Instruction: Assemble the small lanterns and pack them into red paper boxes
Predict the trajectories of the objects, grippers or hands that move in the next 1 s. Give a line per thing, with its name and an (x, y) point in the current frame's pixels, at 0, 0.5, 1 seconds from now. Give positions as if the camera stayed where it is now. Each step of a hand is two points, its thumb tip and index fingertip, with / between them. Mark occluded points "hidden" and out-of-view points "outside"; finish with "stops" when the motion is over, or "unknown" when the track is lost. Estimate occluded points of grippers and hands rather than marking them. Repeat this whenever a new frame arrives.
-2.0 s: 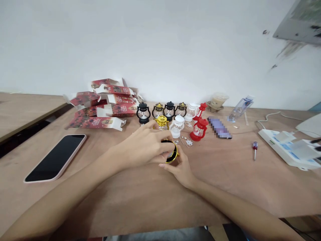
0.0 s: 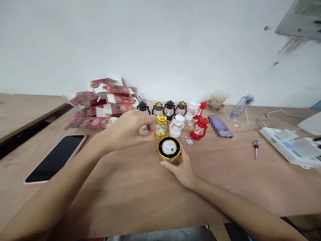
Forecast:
left hand: (154, 132)/(150, 135) (166, 145)/(159, 150) (168, 149)/(160, 152)

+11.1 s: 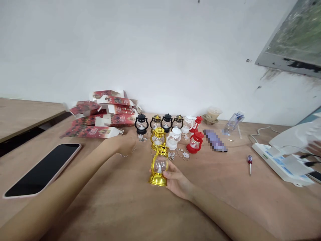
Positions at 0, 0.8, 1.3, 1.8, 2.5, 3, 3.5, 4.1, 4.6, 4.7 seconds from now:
small gold lantern: (160, 167) (158, 171) (158, 170) (162, 170) (165, 170) (165, 168) (165, 170) (165, 168) (163, 174) (164, 174)
thin wire lantern handle: (123, 155) (132, 150) (139, 146) (152, 151) (154, 152) (155, 153) (154, 153) (155, 151) (156, 155) (156, 155)
left hand: (127, 153)/(127, 154) (130, 153)/(129, 153) (146, 134)/(144, 139) (147, 142)/(149, 148) (157, 144)/(151, 146) (156, 140)/(155, 147) (155, 140)/(156, 146) (156, 141)/(154, 147) (149, 158)/(154, 159) (148, 159)/(155, 162)
right hand: (163, 174)/(157, 160) (161, 181)/(155, 164) (162, 178)/(154, 166) (168, 171)/(155, 166) (172, 171)/(157, 166) (174, 170)/(158, 167) (174, 171)/(158, 166) (174, 172)/(159, 165) (169, 186)/(160, 166) (169, 186)/(159, 166)

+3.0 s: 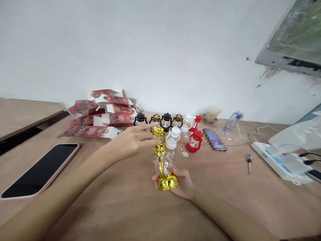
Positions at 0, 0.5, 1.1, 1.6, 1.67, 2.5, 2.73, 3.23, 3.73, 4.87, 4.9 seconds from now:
small gold lantern: (165, 168) (165, 170) (165, 168) (163, 174) (163, 174) (158, 180) (158, 178) (157, 178) (157, 177) (156, 169) (157, 169)
left hand: (155, 140)/(154, 147) (154, 139)/(155, 145) (155, 140)/(153, 146) (148, 157)/(154, 159) (147, 159)/(154, 162) (145, 157)/(153, 160) (144, 151)/(154, 153) (146, 154)/(160, 147) (147, 154)/(161, 154) (154, 145)/(167, 142) (156, 150)/(169, 147)
right hand: (173, 170)/(157, 167) (173, 171)/(157, 166) (174, 172)/(158, 164) (169, 185)/(160, 166) (168, 186)/(159, 166) (163, 197)/(157, 171) (162, 195)/(155, 166) (161, 197)/(156, 169) (161, 194)/(157, 171) (153, 184)/(157, 163) (154, 181)/(159, 161)

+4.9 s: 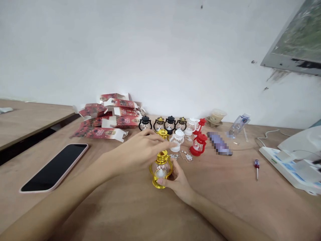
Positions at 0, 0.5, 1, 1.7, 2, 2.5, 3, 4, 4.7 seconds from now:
small gold lantern: (161, 170) (167, 165) (177, 162) stops
red paper box: (99, 133) (99, 133) (97, 136) (95, 138) (95, 139) (134, 153) (134, 169) (134, 166) (133, 166)
right hand: (158, 182)/(163, 163) (161, 174)/(170, 158) (178, 171)/(189, 152) (169, 195)/(161, 188) (168, 196)/(158, 188) (166, 190)/(157, 178) (163, 188)/(157, 179) (163, 189)/(157, 170) (163, 190)/(153, 176)

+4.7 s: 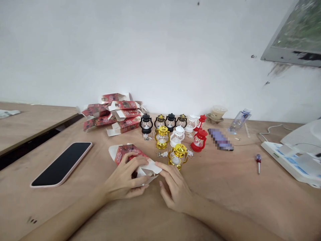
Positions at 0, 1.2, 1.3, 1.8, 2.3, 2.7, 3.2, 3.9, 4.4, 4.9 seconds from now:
red paper box: (134, 161) (136, 163) (138, 161) (139, 163) (140, 161) (143, 159) (141, 158) (138, 161) (137, 165) (137, 166)
left hand: (146, 180)/(148, 178) (143, 176)/(147, 177) (141, 176)/(147, 177) (138, 184)/(154, 179) (137, 177)/(152, 174) (139, 173)/(149, 172) (147, 180)/(142, 177) (144, 172)/(149, 167) (144, 178)/(147, 174) (150, 180)/(152, 176)
right hand: (165, 183)/(154, 170) (164, 180)/(152, 181) (164, 181)/(152, 180) (162, 181)/(153, 175) (162, 178)/(154, 172) (163, 178)/(156, 171) (162, 174)/(161, 163) (167, 174)/(160, 170) (165, 179)/(157, 170) (156, 185)/(155, 178)

